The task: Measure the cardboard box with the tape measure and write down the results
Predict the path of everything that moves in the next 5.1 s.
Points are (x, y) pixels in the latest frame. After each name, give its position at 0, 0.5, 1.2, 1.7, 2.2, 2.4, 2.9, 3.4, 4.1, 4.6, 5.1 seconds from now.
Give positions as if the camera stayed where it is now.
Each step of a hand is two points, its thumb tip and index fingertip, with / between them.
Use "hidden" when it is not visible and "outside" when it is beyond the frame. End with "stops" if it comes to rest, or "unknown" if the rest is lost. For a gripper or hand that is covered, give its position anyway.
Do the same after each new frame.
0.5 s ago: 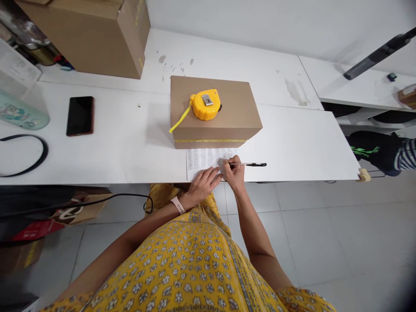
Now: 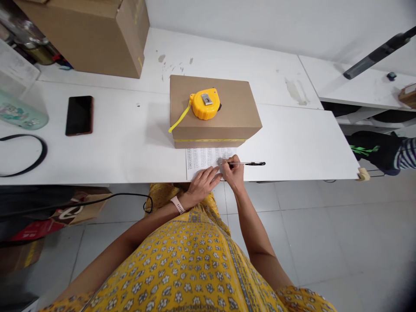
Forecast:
black and clear pen: (246, 163) (248, 163) (256, 166) (251, 160) (266, 178) stops
yellow tape measure: (205, 104) (205, 104) (205, 104) (205, 104) (225, 118) (225, 115) (141, 90) (152, 95) (163, 120) (220, 150) (227, 158)
left hand: (214, 181)/(221, 175) (214, 181)/(221, 176) (213, 181)/(221, 176) (215, 132)/(213, 113) (233, 121)/(224, 94) (235, 114)/(225, 92) (129, 75)/(133, 83) (145, 80)/(148, 90) (168, 130)/(173, 118) (239, 150)/(233, 151) (247, 157)/(237, 156)
right hand: (224, 160)/(228, 166) (225, 160)/(230, 166) (234, 157)/(236, 163) (263, 156)/(259, 145) (272, 118)/(259, 116) (251, 105)/(239, 122) (269, 86)/(266, 103) (248, 98)/(248, 108) (265, 77)/(262, 93) (216, 63)/(225, 77) (214, 76)/(222, 86)

